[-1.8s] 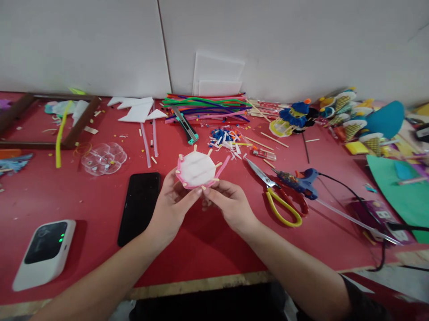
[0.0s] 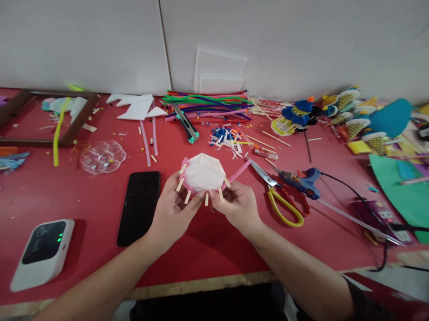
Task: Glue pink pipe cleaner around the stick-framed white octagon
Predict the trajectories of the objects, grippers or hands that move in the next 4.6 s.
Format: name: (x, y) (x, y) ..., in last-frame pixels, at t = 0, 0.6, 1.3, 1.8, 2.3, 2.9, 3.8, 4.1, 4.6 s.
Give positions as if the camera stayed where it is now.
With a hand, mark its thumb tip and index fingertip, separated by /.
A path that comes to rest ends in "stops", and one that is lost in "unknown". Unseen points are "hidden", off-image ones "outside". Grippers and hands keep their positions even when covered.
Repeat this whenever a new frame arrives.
white octagon with wooden sticks: (204, 173) (205, 172) (202, 171) (200, 170) (196, 170) (199, 167) stops
pink pipe cleaner: (237, 174) (237, 172) (232, 171) (229, 169) (224, 168) (226, 167) (222, 165) stops
left hand: (208, 191)/(197, 175) (209, 192)/(198, 178) (206, 191)/(197, 178) (207, 190)/(197, 178) (203, 189)/(196, 175) (204, 187)/(195, 172) (199, 185)/(190, 173) stops
right hand: (208, 193)/(215, 200) (209, 192)/(218, 200) (205, 195)/(211, 198) (206, 192)/(211, 195) (201, 190)/(206, 192) (203, 186)/(205, 189) (200, 184)/(202, 188) stops

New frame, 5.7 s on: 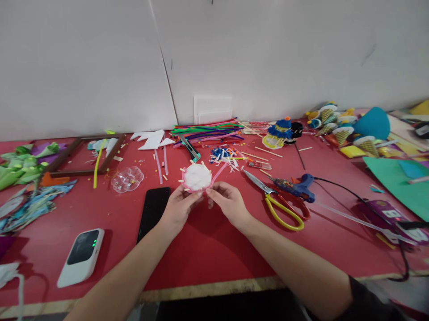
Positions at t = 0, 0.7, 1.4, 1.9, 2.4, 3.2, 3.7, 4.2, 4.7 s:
pink pipe cleaner: (217, 175) (218, 177) (220, 178) (223, 178) (217, 185) (211, 186) (210, 192) stops

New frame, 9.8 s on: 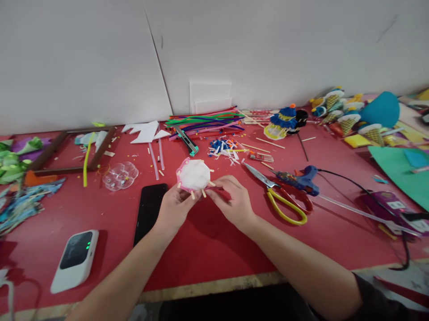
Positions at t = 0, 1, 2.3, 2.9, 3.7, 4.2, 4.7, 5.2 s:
white octagon with wooden sticks: (194, 175) (177, 168) (182, 171) (191, 177) (191, 177) (182, 171) (191, 174) (188, 171)
pink pipe cleaner: (209, 186) (201, 170) (206, 175) (205, 191) (206, 194) (204, 194) (211, 200) (209, 195)
blue hot glue gun: (300, 181) (300, 181) (300, 181) (300, 181) (300, 181) (300, 181) (311, 169) (271, 188)
left hand: (202, 191)/(199, 187) (191, 183)/(185, 183) (194, 187)/(191, 182) (203, 191)/(202, 188) (205, 193)/(201, 191) (192, 184)/(188, 186) (200, 190)/(195, 187) (200, 188)/(195, 183)
right hand: (210, 190)/(208, 190) (231, 167)/(229, 179) (227, 174)/(226, 165) (209, 192)/(209, 195) (207, 197)/(205, 201) (303, 165)/(290, 161) (308, 167)/(301, 170) (254, 190)/(248, 188)

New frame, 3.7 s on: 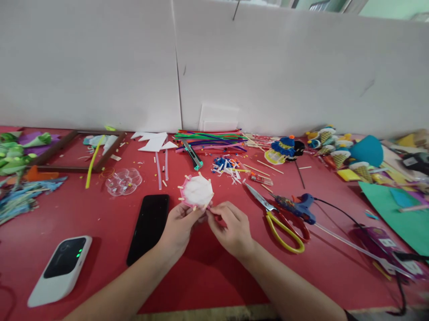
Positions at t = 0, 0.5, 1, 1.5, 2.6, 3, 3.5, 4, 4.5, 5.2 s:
white octagon with wooden sticks: (198, 191) (190, 183) (199, 188) (196, 185) (202, 188) stops
pink pipe cleaner: (210, 210) (209, 209) (216, 216) (213, 211) (218, 214) stops
blue hot glue gun: (298, 208) (298, 208) (310, 197) (273, 211) (251, 228) (253, 228) (252, 229) (253, 227) (255, 225) (257, 223)
left hand: (210, 208)/(206, 206) (199, 198)/(194, 199) (206, 205)/(200, 201) (206, 202)/(200, 197) (211, 211)/(202, 201) (212, 209)/(205, 203) (211, 207)/(206, 201) stops
right hand: (211, 212)/(209, 216) (303, 192)/(291, 186) (308, 195)/(301, 197) (256, 211)/(251, 209) (251, 230)/(248, 224) (252, 230)/(249, 224) (252, 230)/(249, 226) (253, 230)/(252, 225) (255, 227)/(254, 224) (256, 226)/(255, 222)

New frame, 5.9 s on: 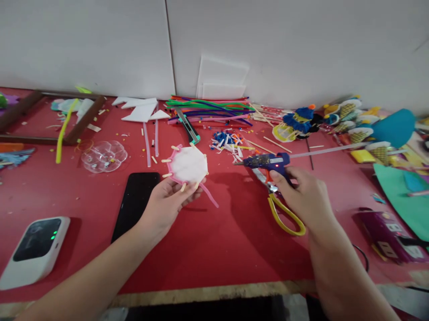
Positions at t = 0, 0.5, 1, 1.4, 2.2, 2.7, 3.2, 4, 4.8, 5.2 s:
white octagon with wooden sticks: (188, 165) (192, 168) (206, 179) (211, 182) (208, 182) (208, 183) (206, 182) (205, 179) (208, 185) (208, 185)
pink pipe cleaner: (209, 195) (211, 199) (220, 206) (225, 207) (227, 207) (230, 210) (220, 208) (216, 205) (213, 204) (213, 202)
blue hot glue gun: (269, 163) (271, 179) (279, 183) stops
left hand: (201, 186)/(194, 181) (202, 187)/(199, 181) (215, 200)/(212, 198) (221, 207)/(218, 200) (212, 199)/(207, 205) (203, 201)/(203, 200) (202, 200)/(200, 203) (216, 202)/(210, 196) (217, 206)/(216, 201) (217, 202)/(214, 202)
right hand: (271, 173)/(276, 179) (279, 179)/(289, 179) (227, 211)/(222, 209) (232, 208)/(230, 213) (236, 216)/(230, 221) (235, 215)/(233, 219) (228, 219)/(222, 215) (224, 222)/(214, 217) (220, 216)/(212, 212) (222, 217)/(213, 215)

